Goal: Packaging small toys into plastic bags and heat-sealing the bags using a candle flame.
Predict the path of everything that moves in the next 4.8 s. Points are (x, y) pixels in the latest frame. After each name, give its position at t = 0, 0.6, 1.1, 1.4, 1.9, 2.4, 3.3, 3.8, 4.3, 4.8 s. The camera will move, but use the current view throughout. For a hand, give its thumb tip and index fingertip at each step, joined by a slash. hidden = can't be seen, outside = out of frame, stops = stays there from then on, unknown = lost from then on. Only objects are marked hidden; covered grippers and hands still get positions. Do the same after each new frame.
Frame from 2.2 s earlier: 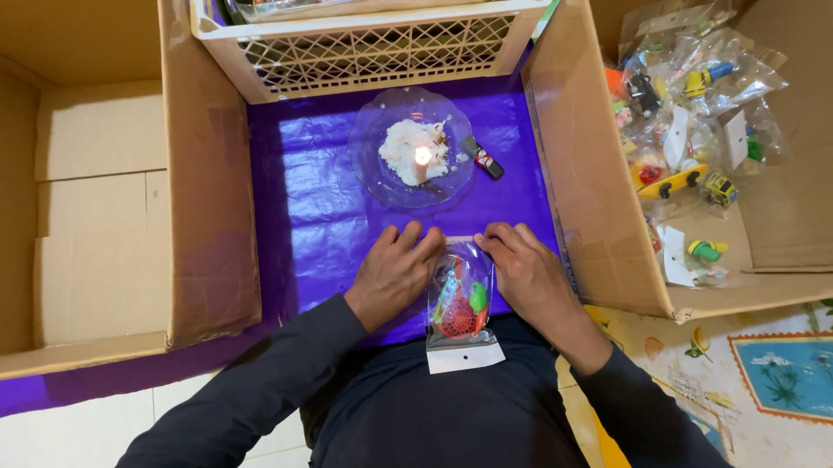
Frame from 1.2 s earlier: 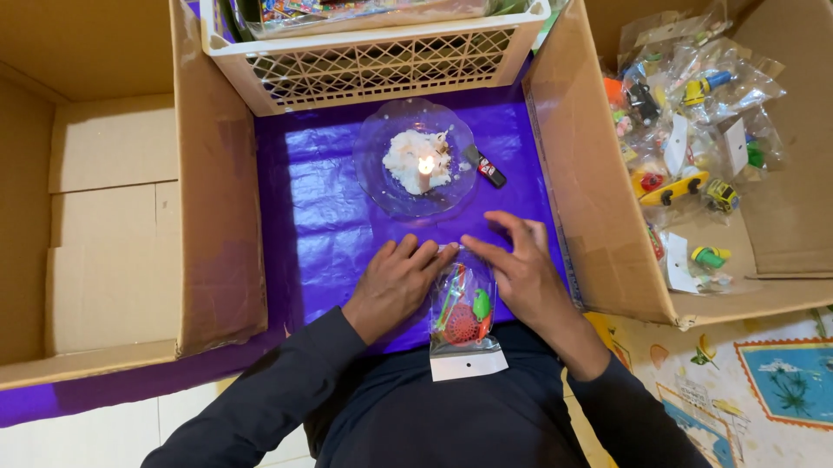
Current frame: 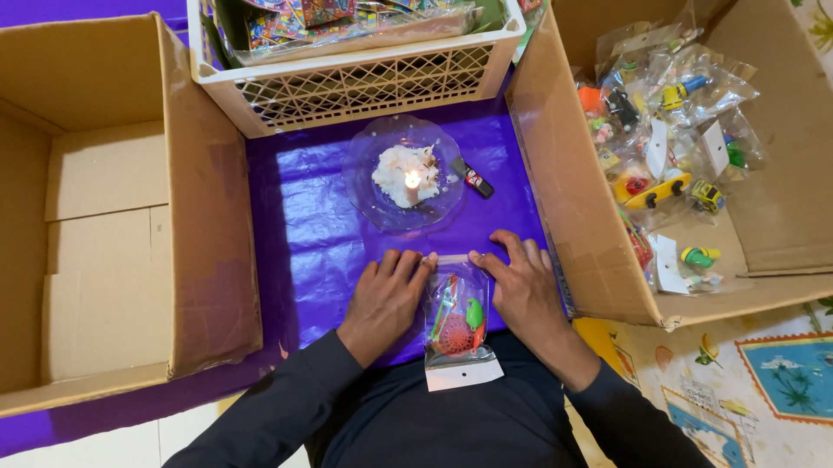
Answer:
left hand: (418, 281)/(431, 262) (411, 279)/(425, 262) (414, 278)/(426, 264) (413, 277)/(424, 264) (407, 279)/(419, 270) (471, 295)/(464, 255) (420, 285)/(425, 260) (420, 266)/(419, 258) (423, 262)/(417, 257) (429, 267)/(429, 261)
right hand: (500, 267)/(475, 261) (500, 256)/(476, 258) (479, 267)/(443, 263) (494, 267)/(460, 262) (511, 271)/(476, 258) (505, 270)/(475, 257) (487, 274)/(478, 262) (468, 255)/(468, 250) (477, 253)/(470, 249) (470, 264)/(470, 262)

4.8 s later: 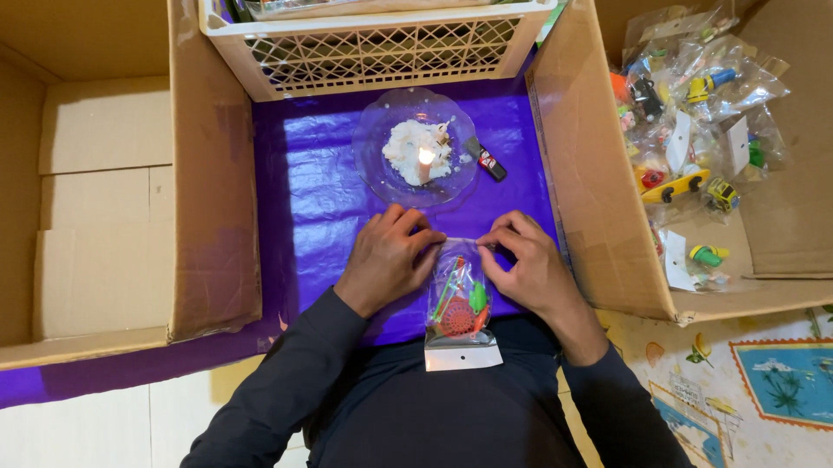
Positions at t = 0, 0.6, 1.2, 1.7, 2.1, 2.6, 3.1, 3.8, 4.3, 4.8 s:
left hand: (437, 248)/(437, 241) (444, 243)/(445, 240) (443, 244)/(442, 240) (442, 244)/(436, 250) (445, 250)/(441, 250) (443, 253)/(439, 253) (432, 260)/(445, 251) (423, 260)/(434, 247) stops
right hand: (479, 247)/(480, 246) (482, 243)/(479, 237) (485, 245)/(480, 239) (488, 248)/(478, 244) (487, 250)/(479, 253) (484, 250)/(461, 247) (506, 262)/(474, 249) (515, 264)/(483, 248) (515, 255)/(490, 249) (459, 264)/(446, 245)

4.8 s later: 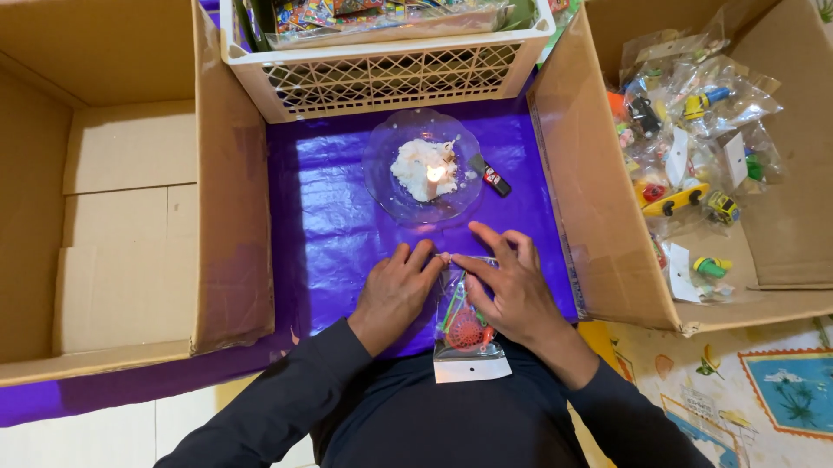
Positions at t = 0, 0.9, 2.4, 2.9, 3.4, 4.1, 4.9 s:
clear plastic bag of red and green toys with white header: (469, 319) (469, 319) (472, 322) (467, 316) (436, 283) (418, 255) (410, 244)
left hand: (431, 273)/(436, 268) (431, 269)/(431, 267) (447, 264)/(443, 260) (460, 271)/(455, 263) (418, 238)/(417, 225) (380, 212)/(383, 206) (366, 201)/(365, 208)
right hand: (468, 278)/(455, 259) (507, 273)/(493, 259) (486, 265)/(499, 258) (467, 265)/(472, 243) (452, 235)/(450, 234) (444, 204)/(453, 207) (436, 191)/(436, 195)

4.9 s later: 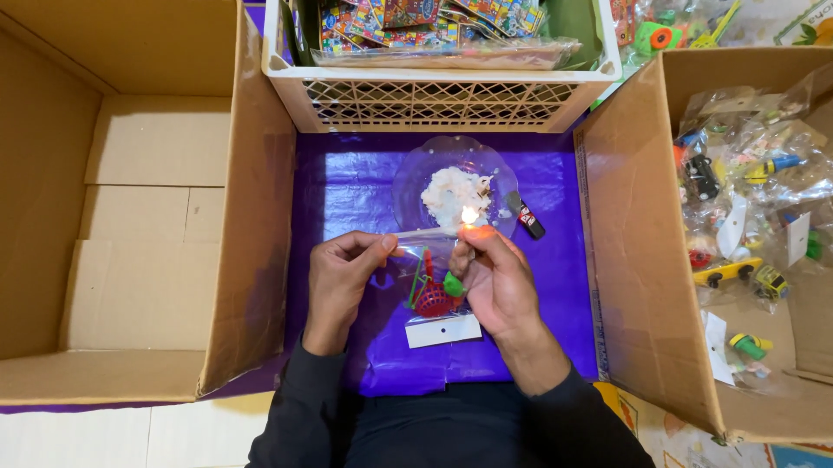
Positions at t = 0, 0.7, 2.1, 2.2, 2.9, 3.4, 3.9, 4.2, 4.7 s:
clear plastic bag of red and green toys with white header: (436, 289) (438, 286) (448, 282) (447, 282) (471, 276) (480, 275) (473, 274) (455, 274) (477, 274)
left hand: (396, 240)/(394, 246) (392, 236)/(390, 250) (406, 233)/(402, 245) (404, 232)/(401, 244) (435, 225)/(434, 227) (449, 221)/(447, 224) (444, 220)/(443, 222) (418, 224)/(419, 223) (453, 219)/(450, 217)
right hand: (469, 233)/(469, 238) (467, 229)/(458, 232) (476, 223)/(477, 232) (475, 223)/(475, 230) (502, 219)/(498, 223) (517, 218)/(511, 221) (513, 218)/(507, 219) (492, 220)/(488, 221) (521, 222)/(516, 224)

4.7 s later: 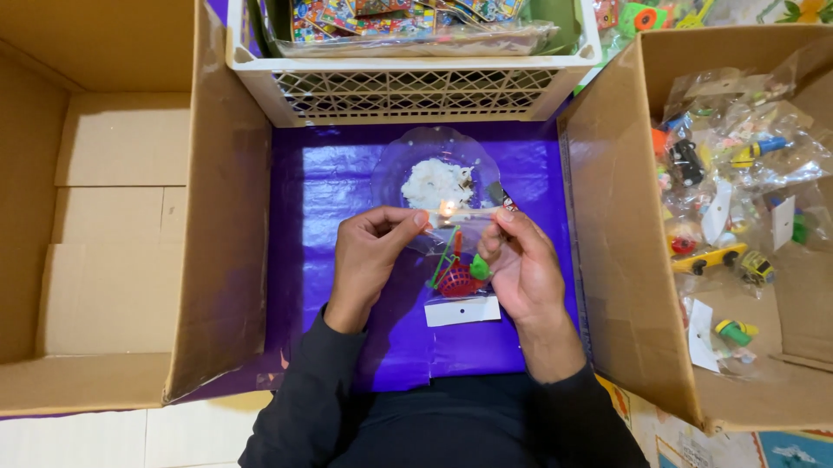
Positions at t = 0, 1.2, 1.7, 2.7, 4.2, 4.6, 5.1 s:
clear plastic bag of red and green toys with white header: (458, 269) (445, 277) (451, 275) (435, 270) (433, 283) (439, 298) (436, 305)
left hand: (430, 215)/(427, 212) (423, 232)/(420, 222) (452, 238)/(448, 231) (433, 209)/(430, 203) (436, 258)/(431, 245) (440, 291)/(424, 229) (449, 279)/(441, 269)
right hand: (503, 214)/(497, 217) (498, 228)/(492, 237) (477, 244)/(477, 239) (461, 215)/(463, 226) (448, 256)/(453, 251) (449, 271)/(451, 268) (454, 281)/(460, 252)

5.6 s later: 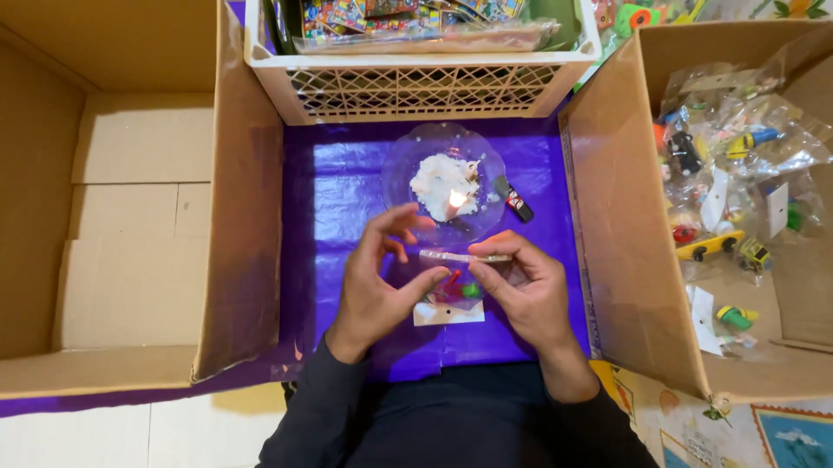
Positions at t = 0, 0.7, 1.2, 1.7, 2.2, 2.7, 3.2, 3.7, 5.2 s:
clear plastic bag of red and green toys with white header: (453, 286) (449, 294) (445, 292) (435, 300) (402, 323) (379, 333) (425, 292) (438, 273) (420, 261)
left hand: (450, 269)/(412, 204) (454, 269)/(418, 189) (452, 271)/(408, 189) (448, 270)/(430, 203) (408, 283)/(381, 215) (404, 287)/(379, 226) (420, 255)/(399, 197) (419, 233)/(416, 215) (376, 214)/(378, 219)
right hand: (471, 263)/(473, 248) (468, 270)/(474, 256) (468, 252)/(469, 252) (456, 260)/(457, 257) (422, 272)/(430, 277) (411, 277)/(412, 278) (455, 248)/(454, 245) (472, 226)/(472, 223) (455, 211)/(459, 222)

